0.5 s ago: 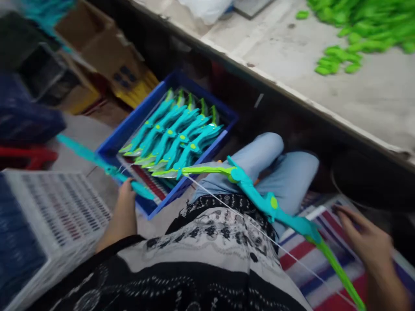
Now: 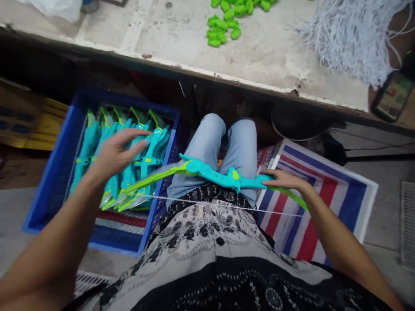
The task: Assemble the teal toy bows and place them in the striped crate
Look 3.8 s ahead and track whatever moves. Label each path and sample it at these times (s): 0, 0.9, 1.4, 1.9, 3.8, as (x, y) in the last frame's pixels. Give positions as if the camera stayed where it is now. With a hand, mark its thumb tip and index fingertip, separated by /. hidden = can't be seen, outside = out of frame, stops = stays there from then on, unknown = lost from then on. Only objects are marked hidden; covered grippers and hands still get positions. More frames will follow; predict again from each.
teal and green toy bow: (232, 179) (267, 135) (272, 87) outside hidden
right hand: (265, 185)/(261, 176) (317, 156)/(341, 142) (318, 149)/(334, 129) (340, 105)/(360, 80) (250, 214)/(256, 209)

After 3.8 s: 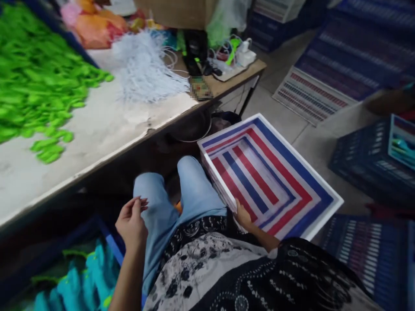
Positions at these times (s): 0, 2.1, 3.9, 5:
left hand: (141, 200)/(140, 198) (246, 291)/(251, 287) unknown
right hand: (236, 211)/(236, 201) (255, 181)/(252, 184) outside unknown

